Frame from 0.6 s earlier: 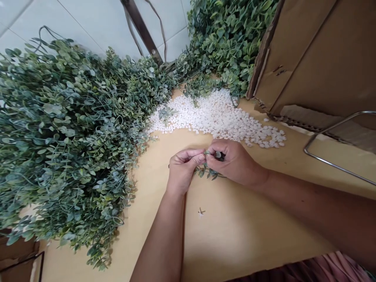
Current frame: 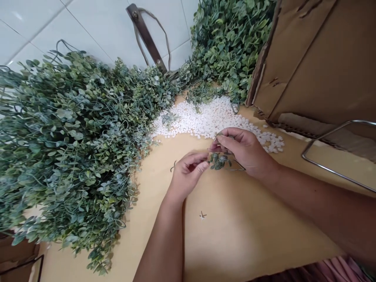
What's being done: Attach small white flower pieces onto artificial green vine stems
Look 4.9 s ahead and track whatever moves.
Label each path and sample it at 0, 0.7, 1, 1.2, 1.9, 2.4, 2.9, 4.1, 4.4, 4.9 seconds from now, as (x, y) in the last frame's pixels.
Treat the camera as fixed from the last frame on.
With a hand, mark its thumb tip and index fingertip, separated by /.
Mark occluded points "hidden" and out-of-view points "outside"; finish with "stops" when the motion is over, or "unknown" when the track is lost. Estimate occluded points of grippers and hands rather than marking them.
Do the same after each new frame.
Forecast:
green vine sprig: (220, 161) (218, 158) (217, 161) (218, 159) (217, 159) (216, 158) (219, 158) (210, 166) (211, 167) (211, 172)
left hand: (211, 164)/(211, 156) (198, 158)/(204, 159) (205, 164)/(216, 163) (206, 162)/(211, 161) (209, 167)/(210, 171) (198, 140)/(199, 136) (192, 139)/(197, 138) (200, 160)/(198, 157) (203, 159)/(201, 155) (205, 162)/(202, 159)
right hand: (213, 139)/(218, 147) (212, 152)/(222, 148) (219, 163)/(216, 165) (222, 160)/(218, 164) (209, 163)/(211, 163) (211, 154)/(222, 159) (208, 149)/(213, 158) (204, 160)/(204, 167) (203, 163)/(204, 169) (201, 163)/(204, 171)

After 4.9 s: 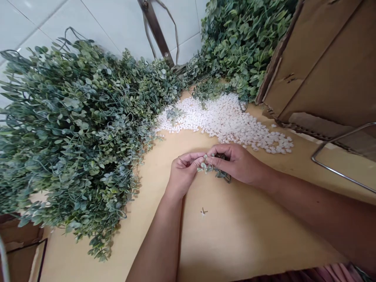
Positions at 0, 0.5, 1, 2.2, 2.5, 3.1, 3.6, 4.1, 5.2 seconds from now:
green vine sprig: (215, 168) (214, 167) (214, 166) (215, 164) (215, 165) (215, 166) (217, 168) (217, 170) (222, 159)
small white flower piece: (204, 157) (206, 161) (204, 157) (204, 157) (205, 157) (206, 158) (207, 159) hidden (213, 148)
right hand: (206, 160)/(208, 168) (207, 164)/(208, 170) (208, 161)/(210, 167) (211, 158)/(215, 165) (211, 159)/(214, 166) (211, 161)/(216, 169) (210, 162)/(212, 168) (208, 161)/(212, 167) (214, 154)/(209, 145)

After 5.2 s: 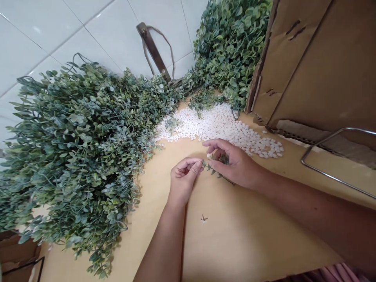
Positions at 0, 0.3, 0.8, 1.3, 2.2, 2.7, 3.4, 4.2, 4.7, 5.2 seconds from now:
green vine sprig: (217, 166) (215, 166) (219, 167) (218, 173) (217, 173) (218, 173) (218, 173) (223, 176) hidden hidden
left hand: (202, 163)/(203, 162) (205, 165)/(205, 165) (192, 140)/(194, 138) (201, 164)/(196, 157) (203, 172)/(198, 169) (203, 170)/(202, 166) (205, 170)/(203, 166) (207, 168)/(207, 167) (210, 165)/(211, 169) unknown
right hand: (210, 161)/(205, 153) (209, 169)/(212, 173) (210, 161)/(218, 167) (204, 168)/(210, 178) (206, 171)/(208, 177) (208, 172)/(212, 177) (208, 171)/(213, 177) (210, 175)/(217, 181) (180, 165)/(179, 162) (126, 152)/(134, 153)

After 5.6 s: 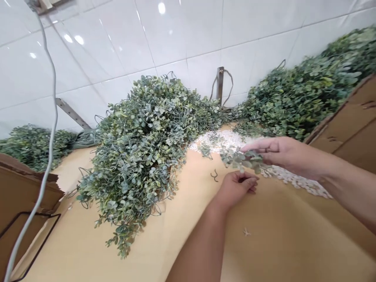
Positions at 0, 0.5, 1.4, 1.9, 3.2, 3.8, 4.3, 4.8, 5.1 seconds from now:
green vine sprig: (247, 159) (311, 170) (298, 170) (281, 179) (272, 197) (274, 199) stops
small green leaf cluster: (228, 157) (264, 181) (215, 153) (200, 155) stops
left hand: (262, 179)/(258, 181) (273, 191)/(266, 175) (225, 162)/(221, 160) (245, 166)/(247, 166) (263, 179)/(254, 176) (263, 180)/(254, 177) (263, 180)/(254, 177) stops
right hand: (250, 159)/(244, 154) (295, 161)/(290, 168) (294, 158)/(291, 158) (274, 169)/(275, 174) (260, 181)/(264, 191) stops

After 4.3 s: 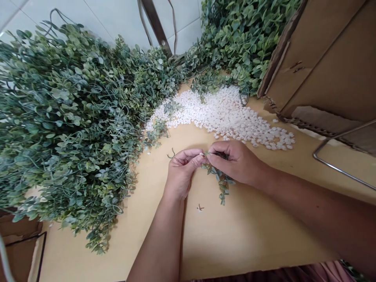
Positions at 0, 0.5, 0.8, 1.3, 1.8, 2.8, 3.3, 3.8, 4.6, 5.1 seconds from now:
left hand: (207, 157)/(201, 152) (208, 157)/(201, 153) (209, 157)/(202, 154) (208, 156)/(203, 155) (210, 156)/(204, 155) (209, 159)/(202, 156) (208, 153)/(204, 151) (211, 153)/(207, 151) (211, 153)/(209, 151) (212, 155)/(209, 153)
right hand: (209, 157)/(217, 166) (208, 156)/(215, 166) (207, 158)/(215, 166) (207, 157)/(214, 168) (208, 158)/(212, 168) (205, 160)/(208, 170) (208, 155)/(210, 166) (208, 157)/(210, 168) (209, 156)/(210, 167) (210, 157)/(213, 167)

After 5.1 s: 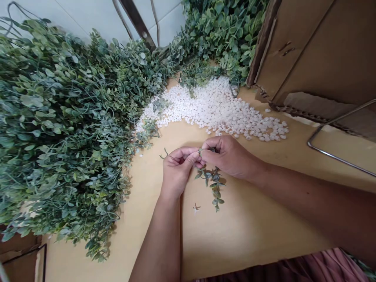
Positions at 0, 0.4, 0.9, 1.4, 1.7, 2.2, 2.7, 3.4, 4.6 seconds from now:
green vine sprig: (213, 179) (211, 179) (205, 171) (201, 170) (198, 171) (206, 172) (218, 164) (208, 169) (210, 173)
small white flower piece: hidden hidden (195, 143) (210, 162) (186, 174) (192, 169) (204, 158) (197, 163) (201, 176)
left hand: (203, 153)/(200, 151) (202, 151)/(199, 150) (188, 147)/(188, 143) (195, 158)/(195, 157) (197, 157)/(189, 150) (187, 143)/(186, 139) (196, 126)/(198, 124) (192, 159)/(186, 154) (195, 161)/(191, 155)
right hand: (202, 155)/(205, 166) (200, 155)/(203, 165) (196, 149)/(202, 157) (203, 147)/(205, 162) (193, 154)/(197, 148) (196, 158)/(205, 167) (200, 149)/(210, 157) (195, 154)/(198, 162) (199, 159)/(200, 164)

